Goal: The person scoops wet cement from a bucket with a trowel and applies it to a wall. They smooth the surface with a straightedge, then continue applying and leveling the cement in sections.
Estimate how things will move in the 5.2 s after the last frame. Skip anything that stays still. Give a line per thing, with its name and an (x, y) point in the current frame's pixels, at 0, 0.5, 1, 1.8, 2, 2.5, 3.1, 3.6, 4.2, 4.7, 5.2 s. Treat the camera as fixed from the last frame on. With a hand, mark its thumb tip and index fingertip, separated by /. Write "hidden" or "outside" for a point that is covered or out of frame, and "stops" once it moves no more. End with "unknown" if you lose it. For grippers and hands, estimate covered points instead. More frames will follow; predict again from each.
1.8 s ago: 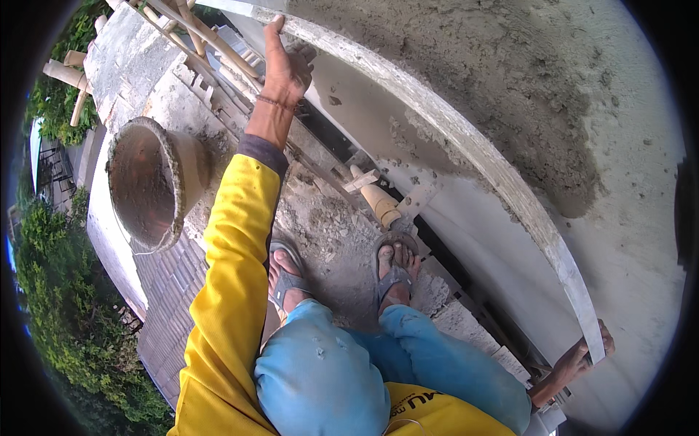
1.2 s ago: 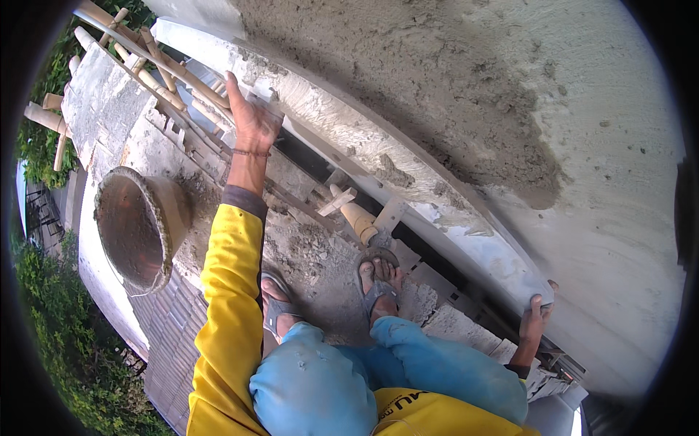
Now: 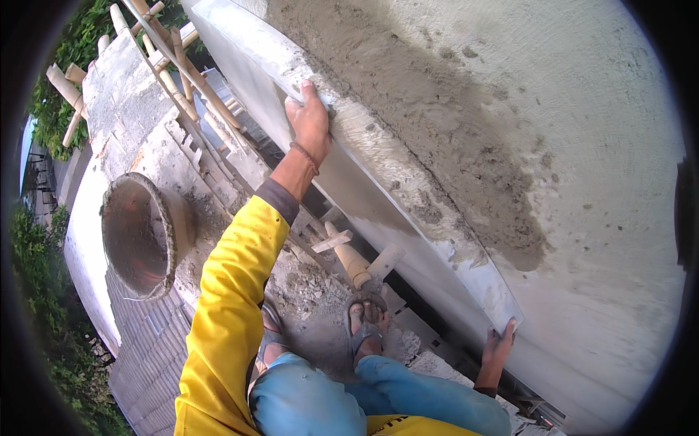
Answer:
long aluminium straightedge: (371, 147) (400, 153) (421, 158) (506, 93) (476, 103) (454, 128) (450, 140) (468, 117) (494, 132) (457, 188) (400, 157)
left hand: (305, 81)/(306, 89) (354, 100)/(351, 108) (365, 100)/(357, 110) (444, 27)/(401, 36) (389, 15)/(361, 35) (384, 63)/(359, 75) (381, 77)/(359, 91) (454, 122)/(420, 127) (501, 161)/(462, 157) (425, 147)/(403, 152) (353, 106)/(337, 114)
right hand: (515, 323)/(511, 317) (538, 345)/(532, 335) (540, 339)/(535, 331) (597, 363)/(597, 349) (593, 360)/(592, 345) (579, 359)/(581, 345) (563, 350)/(567, 342) (561, 353)/(573, 345) (565, 359)/(572, 352) (557, 356)/(553, 347) (521, 326)/(516, 319)

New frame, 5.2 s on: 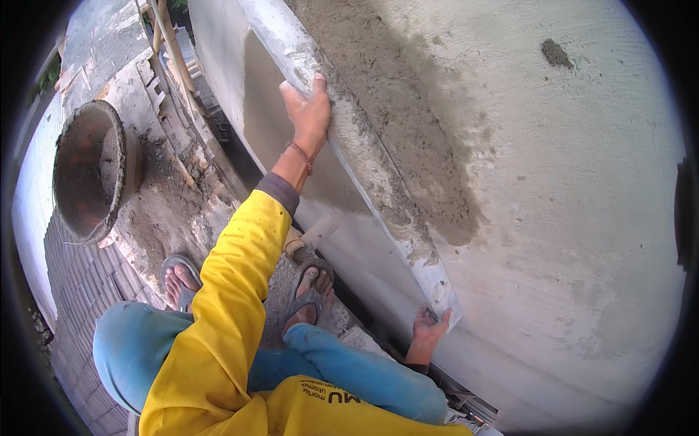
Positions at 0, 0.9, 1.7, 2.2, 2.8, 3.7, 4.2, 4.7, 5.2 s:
long aluminium straightedge: (349, 131) (461, 90) (568, 130) (407, 115) (350, 132) (291, 235) (264, 205) (226, 166) (202, 144)
trowel with wooden handle: hidden hidden hidden hidden hidden (396, 397) (353, 419) (430, 406) (332, 263)
left hand: (320, 74)/(303, 79) (488, 134)/(449, 117) (607, 184)/(574, 137) (410, 124)/(399, 125) (334, 94)/(332, 92) (164, 110)/(179, 104) (160, 77)/(172, 71) (161, 91)/(178, 82) (167, 92)/(181, 87)
right hand: (450, 311)/(444, 305) (496, 347)/(492, 337) (522, 369)/(522, 359) (485, 344)/(481, 333) (451, 342)/(464, 337) (405, 320)/(405, 324) (372, 421)/(374, 426) (437, 429)/(441, 429) (346, 310)/(353, 287)

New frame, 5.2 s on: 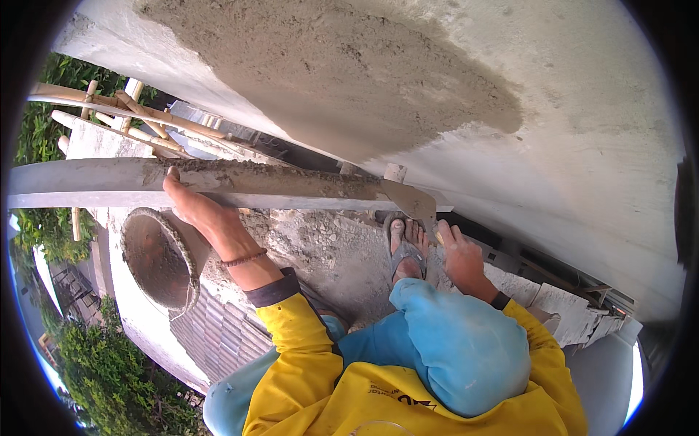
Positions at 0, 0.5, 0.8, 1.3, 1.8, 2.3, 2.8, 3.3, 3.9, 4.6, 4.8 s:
long aluminium straightedge: (224, 183) (190, 184) (192, 186) (172, 188) (189, 193) (195, 202) (218, 220) (184, 222) (177, 213) (306, 188) (269, 181)
trowel with wooden handle: (417, 207) (287, 167) (389, 191) (235, 170) (292, 148) (403, 176) (453, 201) (322, 202) (159, 194) (550, 366) (513, 373)
left hand: (166, 172)/(179, 158) (178, 166)/(187, 158) (166, 178)/(183, 168) (161, 224)/(177, 187) (170, 181)/(174, 174) (135, 237)/(154, 194) (137, 217)/(165, 211) (145, 224)/(171, 206) (148, 239)/(157, 187) (193, 154)/(168, 152) (147, 192)/(158, 157)
right hand: (447, 248)/(443, 223) (354, 219)/(337, 184) (419, 233)/(412, 208) (297, 216)/(274, 181) (329, 196)/(324, 158) (429, 216)/(433, 198) (481, 232)/(478, 214) (379, 231)/(368, 216) (253, 263)/(212, 218) (541, 391)/(549, 385) (513, 399)/(521, 392)

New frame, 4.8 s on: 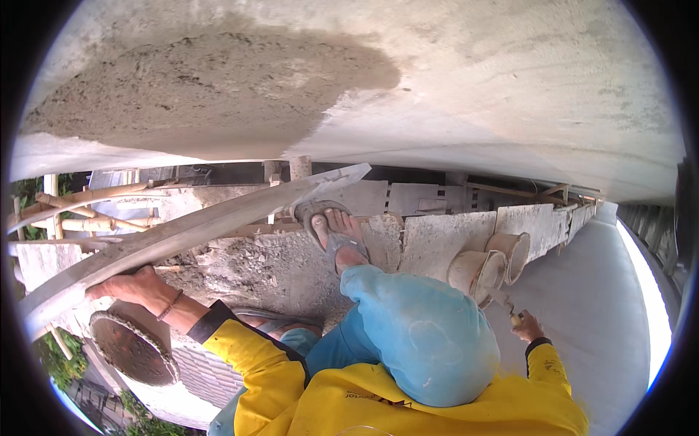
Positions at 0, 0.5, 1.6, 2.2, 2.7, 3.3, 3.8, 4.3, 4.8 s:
long aluminium straightedge: (180, 234) (159, 236) hidden (174, 34) (200, 78) (207, 105) (217, 66) (193, 25) outside
left hand: (89, 304)/(84, 261) (103, 279)/(108, 244) unknown
right hand: (515, 328)/(521, 318) (512, 288)/(518, 276) (567, 104)/(621, 84) (496, 99)/(512, 54) (452, 107)/(452, 76) (410, 98)/(389, 73) (488, 104)/(482, 95) (500, 100)/(490, 88) (499, 85)/(503, 69)

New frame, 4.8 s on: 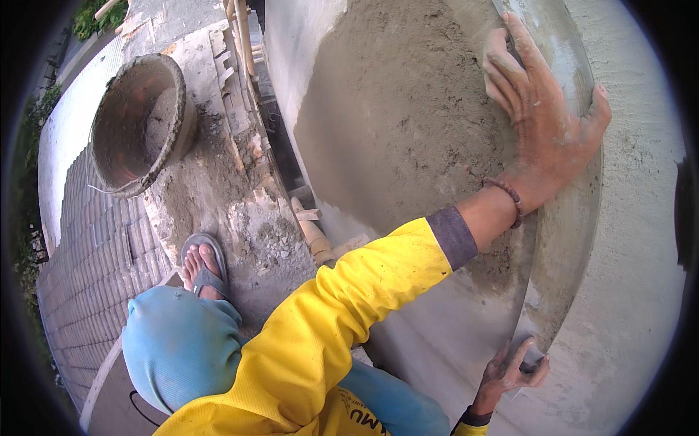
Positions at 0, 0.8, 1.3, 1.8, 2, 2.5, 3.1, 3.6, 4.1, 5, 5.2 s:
long aluminium straightedge: (568, 153) (563, 160) (422, 175) (412, 172) (410, 183) (468, 209) (407, 182) (411, 183) (429, 156) (407, 122) (386, 121)
left hand: (586, 97)/(498, 20) (562, 76)/(483, 13) (407, 131)/(373, 130) (395, 118)/(363, 119) (385, 115)/(359, 120) (450, 134)/(403, 124) (403, 124)/(372, 109) (409, 131)/(379, 107) (440, 181)/(404, 146) (423, 135)/(385, 108) (398, 128)/(368, 113)
right hand: (515, 343)/(528, 338) (506, 334)/(518, 326) (481, 320)/(475, 307) (470, 306)/(461, 292) (463, 314)/(467, 303) (520, 399)/(506, 388) (456, 337)/(447, 323) (441, 328)/(432, 313) (446, 344)/(431, 332) (449, 333)/(440, 320) (450, 331)/(442, 319)

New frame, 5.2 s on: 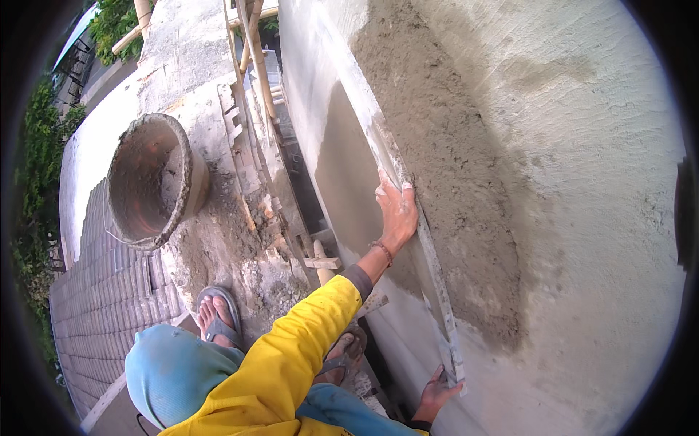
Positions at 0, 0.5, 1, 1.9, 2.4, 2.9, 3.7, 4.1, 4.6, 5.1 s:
long aluminium straightedge: (399, 174) (554, 149) (591, 146) (448, 167) (464, 175) (441, 192) (403, 223) (389, 209) (387, 221) (381, 233)
left hand: (409, 185)/(378, 169) (576, 230)/(517, 162) (603, 222)/(551, 144) (451, 165)/(403, 141) (461, 181)/(413, 155) (443, 203)/(403, 181) (395, 190)/(369, 181) (388, 192)/(365, 182) (385, 200)/(362, 190) (373, 195)/(357, 189)
right hand: (466, 379)/(459, 367) (494, 411)/(488, 395) (492, 403)/(487, 387) (482, 392)/(480, 379) (479, 391)/(470, 377) (475, 396)/(470, 384) (462, 379)/(456, 367) (459, 375)/(450, 365) (453, 373)/(447, 364) (442, 363)/(432, 355)

